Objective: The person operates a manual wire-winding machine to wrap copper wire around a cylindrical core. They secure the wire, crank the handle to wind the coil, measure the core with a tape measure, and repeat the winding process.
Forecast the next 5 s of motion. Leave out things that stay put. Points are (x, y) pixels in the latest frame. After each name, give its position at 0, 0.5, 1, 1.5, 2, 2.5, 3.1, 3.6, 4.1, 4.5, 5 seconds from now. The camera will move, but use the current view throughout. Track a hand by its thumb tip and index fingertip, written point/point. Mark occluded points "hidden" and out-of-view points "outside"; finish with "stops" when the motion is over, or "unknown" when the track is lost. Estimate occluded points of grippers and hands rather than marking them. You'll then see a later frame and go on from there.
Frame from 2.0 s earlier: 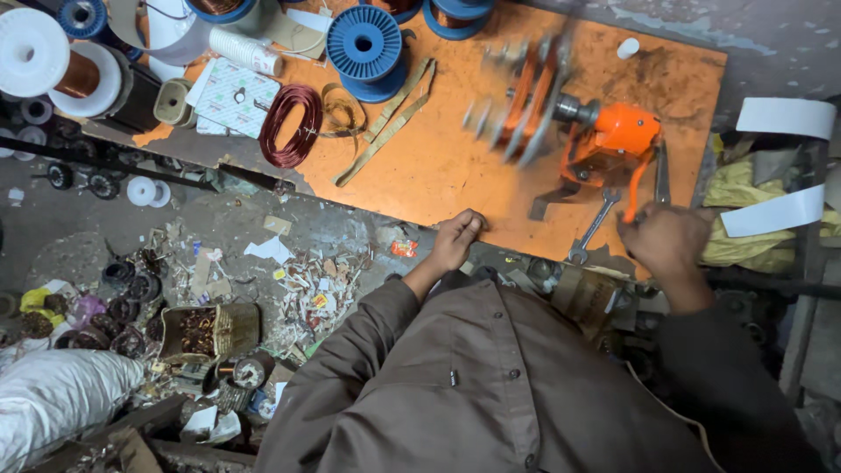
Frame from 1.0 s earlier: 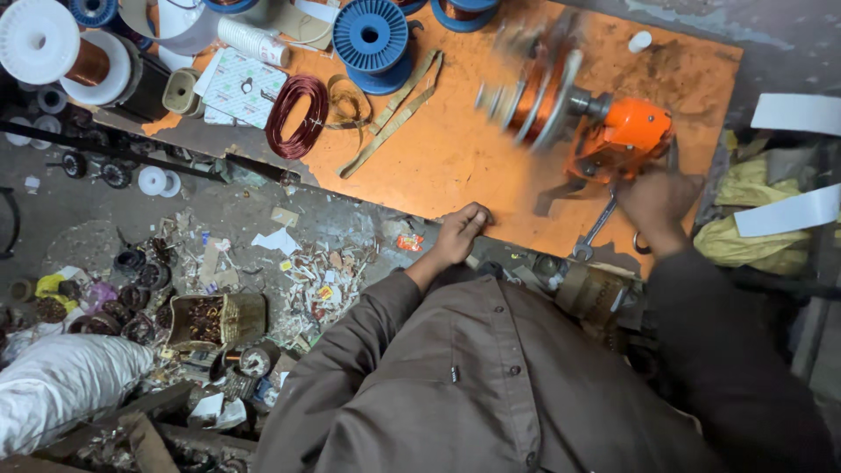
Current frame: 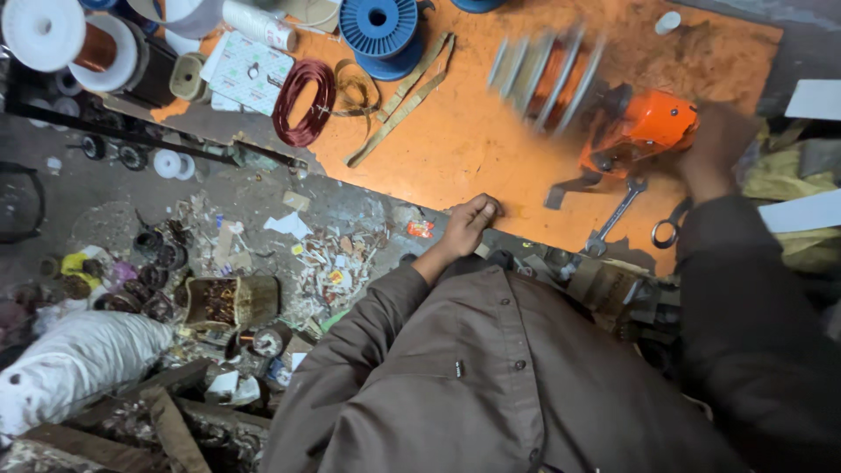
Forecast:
orange crank handle of winding machine: (691, 129) (697, 181) (724, 83) (663, 167) (746, 126) (715, 87) (689, 139) (678, 144) (679, 144) (681, 138) (674, 141)
stepped metal coil former with copper windings: (549, 79) (562, 73) (554, 71) (552, 62) (565, 61) (552, 85) (561, 79) (562, 64) (557, 75) (554, 73) (560, 60)
right hand: (686, 115)/(693, 117) (708, 209)/(725, 211) (735, 79)/(748, 75) (649, 203)/(668, 203) (796, 123)/(801, 133) (728, 95)/(733, 93) (631, 161)/(658, 136) (635, 161)/(666, 143) (639, 150)/(666, 145) (643, 142)/(666, 147) (654, 161)/(661, 164)

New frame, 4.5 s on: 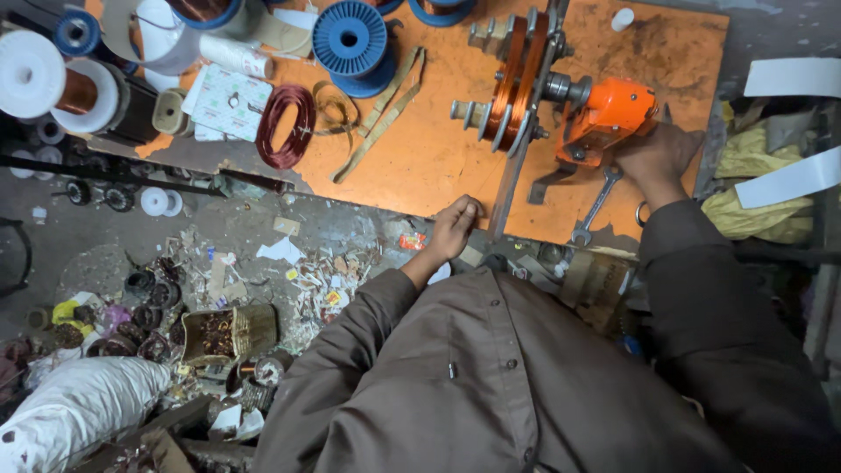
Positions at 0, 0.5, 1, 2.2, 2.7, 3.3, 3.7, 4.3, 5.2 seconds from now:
orange crank handle of winding machine: (644, 134) (638, 138) (637, 139) (656, 156) (690, 85) (631, 165) (695, 136) (664, 96) hidden
stepped metal coil former with copper windings: (519, 81) (523, 69) (517, 69) (520, 73) (526, 79) (522, 80) (530, 84) (527, 87) (544, 76)
left hand: (474, 205)/(480, 214) (478, 207)/(482, 214) (472, 214)/(478, 224) (472, 210)/(477, 219) (469, 215)/(474, 222) (471, 213)/(477, 220) (473, 214)/(479, 222) (475, 218)/(477, 226) (476, 236)/(480, 248)
right hand: (609, 140)/(631, 143) (621, 157)/(629, 160) (623, 158)/(630, 166) (657, 190)/(690, 182) (710, 75)/(723, 76) (618, 195)/(638, 198) (723, 145)/(751, 145) (683, 90)/(681, 93) (541, 225)/(524, 192)

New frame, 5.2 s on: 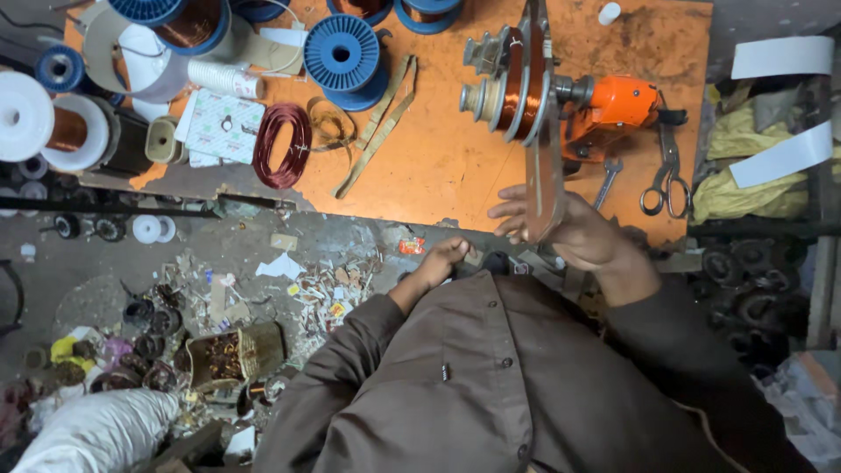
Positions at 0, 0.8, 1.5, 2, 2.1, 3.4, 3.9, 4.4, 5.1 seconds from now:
stepped metal coil former with copper windings: (520, 87) (577, 47) (577, 47) (577, 47) (577, 47) (559, 57) (554, 65) (590, 49) (590, 55)
short thin tie wire: hidden hidden (646, 98) (604, 126) (599, 122) hidden hidden (591, 83) (594, 82)
left hand: (467, 244)/(472, 256) (454, 268)/(452, 272) (625, 122)/(608, 97) (599, 128)/(582, 118) (590, 130)/(580, 112) (570, 100)/(557, 92) (577, 121)/(577, 93) (589, 86)/(581, 71) (583, 95)/(579, 69)
right hand: (528, 233)/(510, 200) (742, 166)/(709, 185) (642, 104)/(642, 92) (618, 133)/(607, 81) (606, 131)/(595, 108) (617, 56)/(599, 47) (611, 50)/(599, 44) (597, 88)/(605, 74) (599, 75)/(613, 61)

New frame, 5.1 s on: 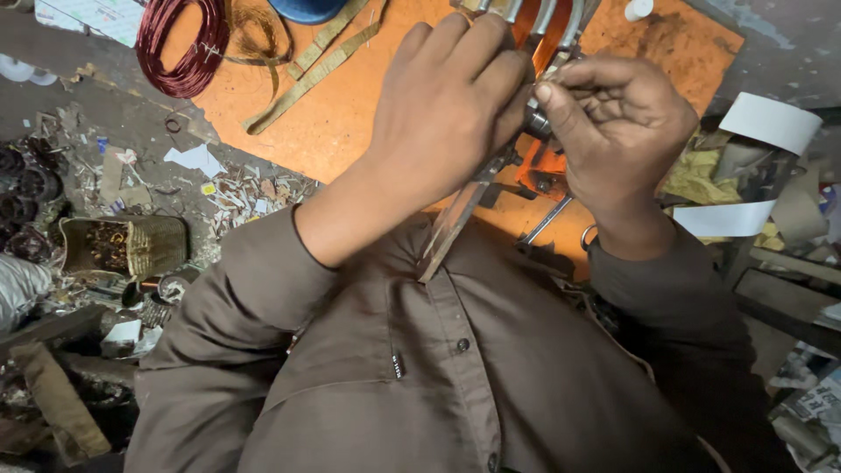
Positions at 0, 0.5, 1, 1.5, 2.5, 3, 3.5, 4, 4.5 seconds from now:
short thin tie wire: (536, 87) (527, 95) (534, 89) (526, 93) (532, 107) (532, 96) (536, 93) (527, 99) (524, 96)
left hand: (519, 99)/(521, 64) (511, 90)/(521, 59) (514, 114)/(522, 82) (512, 103)/(508, 84) (515, 89)/(506, 87) (526, 75)/(518, 72) (537, 85)/(522, 75) (514, 95)/(497, 2) (512, 98)/(496, 41)
right hand: (545, 79)/(567, 65) (540, 94)/(545, 89) (548, 89)/(540, 84) (543, 91)/(551, 91) (530, 127)/(552, 124) (533, 100)/(547, 94) (527, 93)/(536, 87) (529, 87)/(546, 83) (540, 87)/(551, 85)

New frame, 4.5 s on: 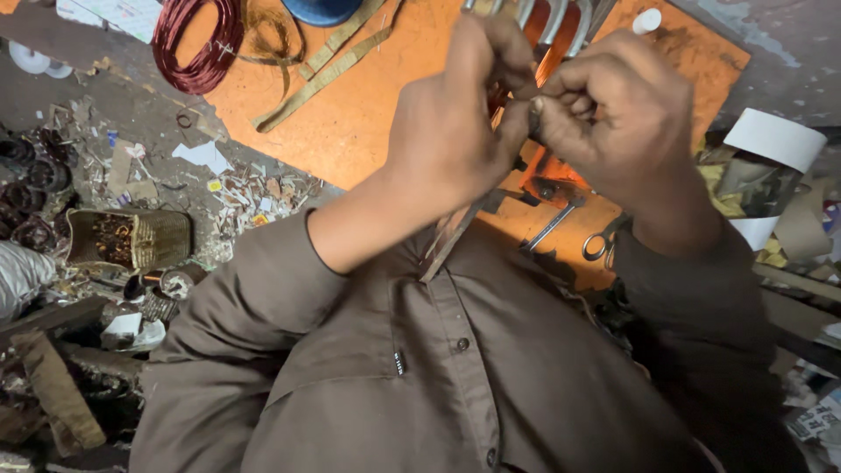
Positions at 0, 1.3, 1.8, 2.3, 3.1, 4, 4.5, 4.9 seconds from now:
short thin tie wire: (536, 100) (535, 94) (538, 91) (544, 93) (549, 94) (564, 79) (536, 100) (535, 100)
left hand: (524, 102)/(511, 45) (520, 90)/(522, 82) (522, 89)/(519, 81) (522, 89)/(518, 81) (516, 88)/(511, 84) (521, 119)/(516, 102) (522, 89)/(514, 82) (512, 93)/(501, 101)
right hand: (552, 92)/(563, 90) (543, 94)/(553, 80) (551, 91)/(565, 88) (556, 95)/(570, 98) (581, 93)/(593, 102) (561, 99)/(584, 80) (544, 100)/(555, 98) (555, 108)/(573, 109)

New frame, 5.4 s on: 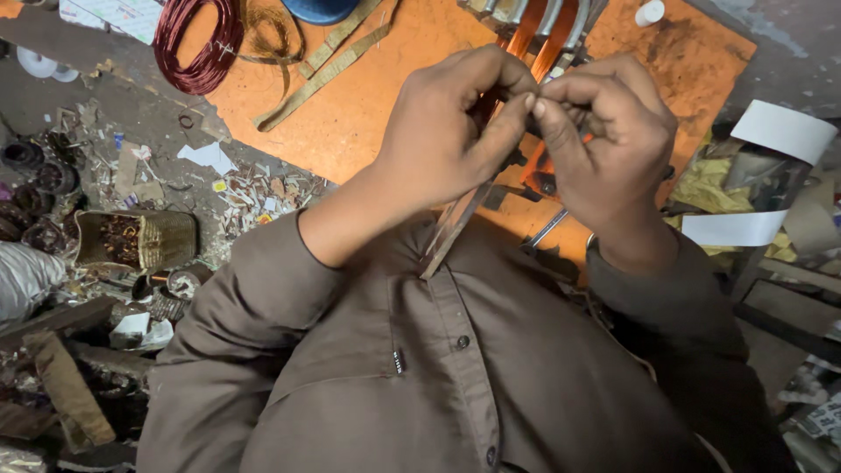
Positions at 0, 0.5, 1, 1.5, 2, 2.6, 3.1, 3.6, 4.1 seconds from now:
stepped metal coil former with copper windings: (536, 58) (526, 58) (521, 58) (520, 61) (524, 63) (519, 63) (522, 64) (528, 57) (527, 58)
short thin tie wire: (536, 97) (517, 96) (514, 109) (522, 96) (526, 106) (526, 103) (517, 95) (540, 94) (525, 93)
left hand: (523, 107)/(519, 92) (520, 97)/(499, 74) (501, 88)/(489, 43) (512, 100)/(502, 15) (511, 99)/(493, 28) (512, 101)/(481, 17) (486, 107)/(466, 32) (530, 106)/(531, 82) (515, 89)/(511, 62)
right hand: (534, 96)/(548, 96) (528, 100)/(545, 87) (514, 117)/(533, 112) (527, 99)/(542, 89) (536, 91)/(548, 90) (533, 93)/(541, 81) (539, 89)/(550, 93) (558, 93)/(565, 87) (539, 94)/(548, 88)

